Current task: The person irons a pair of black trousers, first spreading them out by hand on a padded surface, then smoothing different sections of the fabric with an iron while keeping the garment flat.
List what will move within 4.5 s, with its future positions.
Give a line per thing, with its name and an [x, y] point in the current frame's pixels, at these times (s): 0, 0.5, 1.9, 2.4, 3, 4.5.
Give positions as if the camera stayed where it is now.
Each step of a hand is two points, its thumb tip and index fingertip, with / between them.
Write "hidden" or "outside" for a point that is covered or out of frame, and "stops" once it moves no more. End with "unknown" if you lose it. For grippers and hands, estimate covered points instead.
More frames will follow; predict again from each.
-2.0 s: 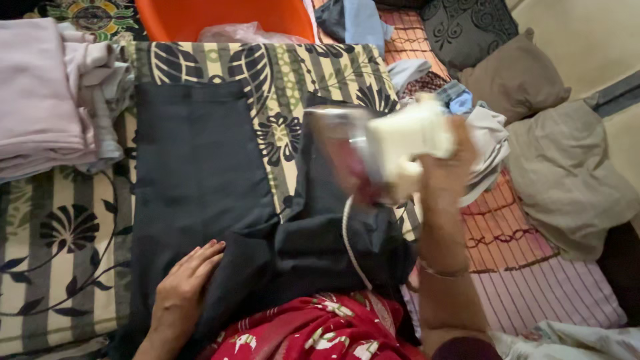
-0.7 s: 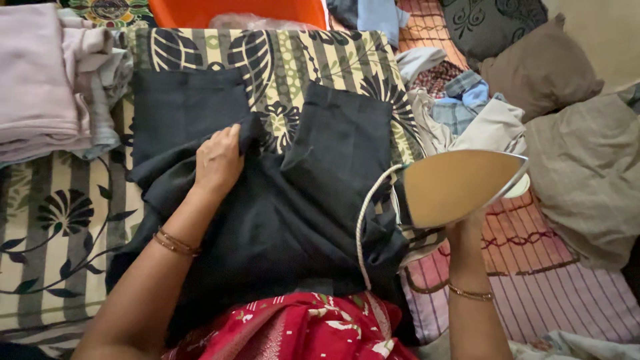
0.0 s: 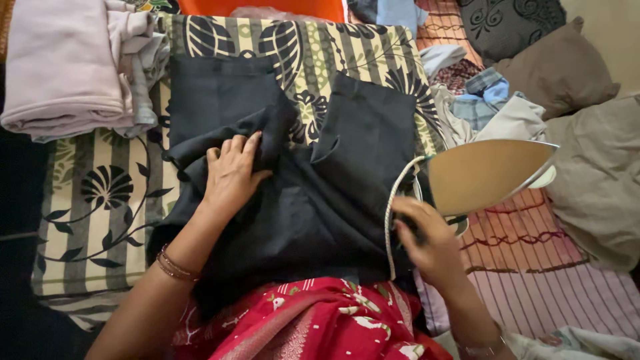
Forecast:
black trousers: [290, 190] [293, 183] [382, 42] [285, 148] [289, 154] [257, 136]
left hand: [266, 174]/[255, 134] [285, 160]/[268, 109] outside [191, 122]/[206, 114] [224, 168]/[208, 129] [197, 256]/[196, 228]
right hand: [403, 233]/[404, 209] [344, 141]/[341, 128] [384, 168]/[370, 110] [366, 127]/[370, 112] [328, 76]/[327, 63] [368, 120]/[402, 74]

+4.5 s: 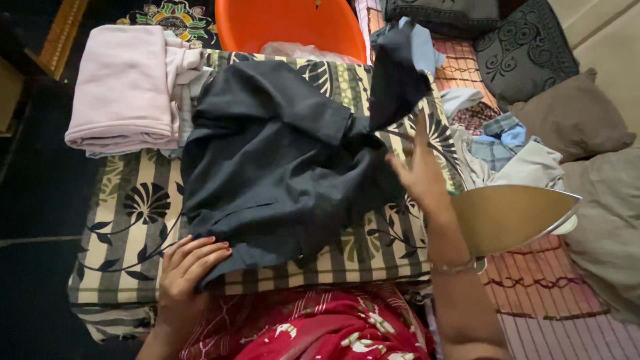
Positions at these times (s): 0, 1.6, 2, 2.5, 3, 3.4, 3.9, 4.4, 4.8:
black trousers: [285, 165] [404, 29] [317, 155] [318, 161] [309, 158] [310, 160] [314, 148] [314, 163] [315, 164]
left hand: [223, 276]/[226, 248] [181, 71]/[176, 51] [234, 238]/[245, 213] [265, 63]/[258, 45] [290, 81]/[285, 61] [286, 69]/[288, 61] [282, 101]/[281, 69] [204, 218]/[186, 188] [226, 225]/[209, 190]

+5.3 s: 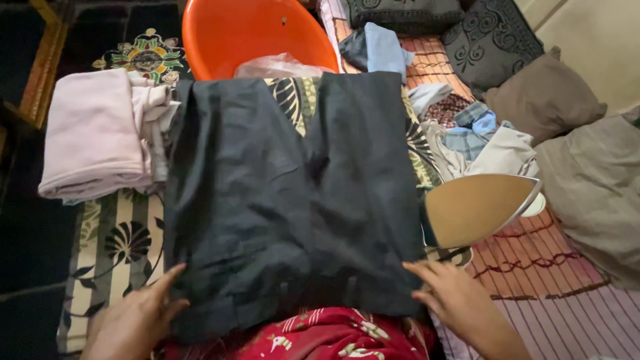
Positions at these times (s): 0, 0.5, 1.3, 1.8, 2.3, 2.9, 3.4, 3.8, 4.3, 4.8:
black trousers: [295, 200] [290, 198] [296, 187] [300, 185] [301, 187] [293, 198] [292, 199] [289, 196] [282, 195] [282, 194]
cream electric iron: [478, 209] [478, 209] [478, 209] [478, 209] [478, 209] [478, 209] [478, 209] [472, 203] [415, 212] [355, 207]
left hand: [190, 295]/[190, 256] [326, 155]/[319, 132] [293, 157]/[290, 149] [292, 158]/[296, 150] [290, 155]/[294, 150] [291, 165]/[295, 151] [287, 187]/[286, 172] [311, 272]/[314, 249] [320, 231]/[311, 224] [313, 216]/[297, 185]
right hand: [413, 284]/[401, 254] [359, 134]/[369, 115] [319, 133]/[313, 117] [313, 98]/[309, 90] [383, 112]/[400, 100] [351, 186]/[362, 161] [371, 299]/[359, 277] [499, 223]/[503, 204] [449, 199]/[453, 189] [376, 210]/[374, 176]

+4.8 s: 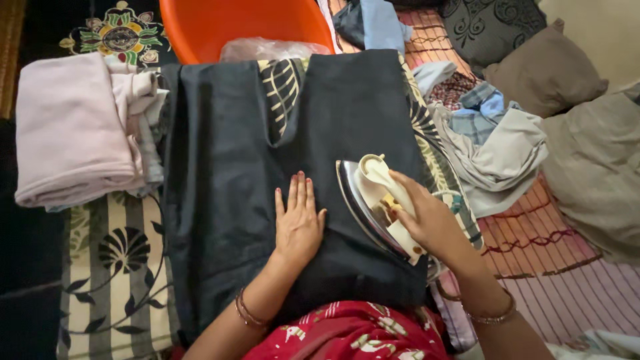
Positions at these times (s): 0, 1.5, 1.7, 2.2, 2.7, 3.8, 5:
cream electric iron: [380, 208] [339, 111] [344, 119] [367, 137] [371, 121] [389, 164] [372, 235]
left hand: [324, 212]/[306, 179] [326, 203]/[308, 172] [324, 203]/[306, 173] [326, 204]/[309, 172] [320, 196]/[307, 171] [314, 194]/[303, 167] [278, 169]/[274, 151]
right hand: [396, 206]/[394, 170] [351, 104]/[337, 72] [356, 109]/[340, 76] [387, 133]/[371, 99] [383, 115]/[373, 79] [410, 160]/[389, 129] [397, 235]/[367, 214]

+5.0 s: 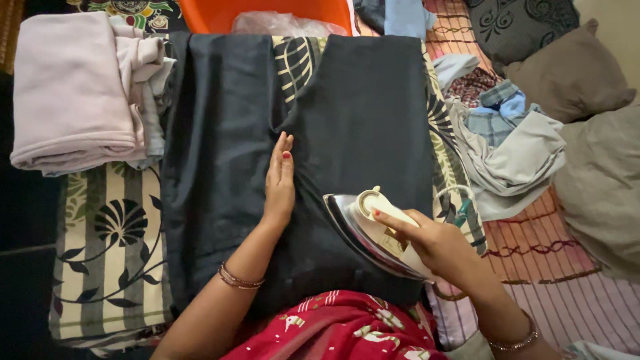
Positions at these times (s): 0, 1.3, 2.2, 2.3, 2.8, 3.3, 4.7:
cream electric iron: [378, 232] [336, 130] [361, 150] [349, 126] [372, 162] [379, 110] [401, 157]
left hand: [286, 153]/[283, 133] [321, 180]/[303, 146] [321, 181]/[306, 149] stops
right hand: [403, 232]/[374, 208] [350, 122]/[334, 88] [378, 147]/[363, 110] [362, 121]/[349, 86] [392, 156]/[375, 117] [392, 103]/[386, 67] [411, 149]/[409, 110]

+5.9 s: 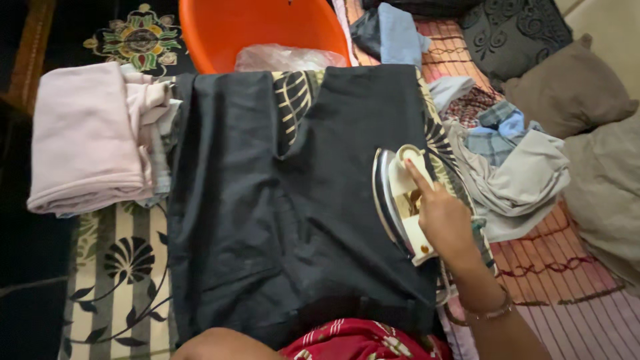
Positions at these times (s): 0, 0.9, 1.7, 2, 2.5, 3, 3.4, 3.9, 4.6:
cream electric iron: [405, 203] [392, 232] [383, 250] [358, 206] [393, 270] [372, 188] [417, 252] [427, 156] [375, 192]
left hand: [386, 266]/[388, 249] [318, 235]/[319, 219] [341, 296]/[341, 281] [338, 284]/[333, 276] [337, 281]/[332, 274] [332, 271]/[327, 263] [330, 266]/[325, 259] stops
right hand: [427, 199]/[410, 159] [409, 230]/[386, 198] [401, 245]/[376, 222] [377, 202]/[346, 173] [411, 273]/[391, 236] [395, 183]/[371, 148] [446, 247]/[426, 206] [445, 149]/[437, 112] [397, 186]/[372, 152]

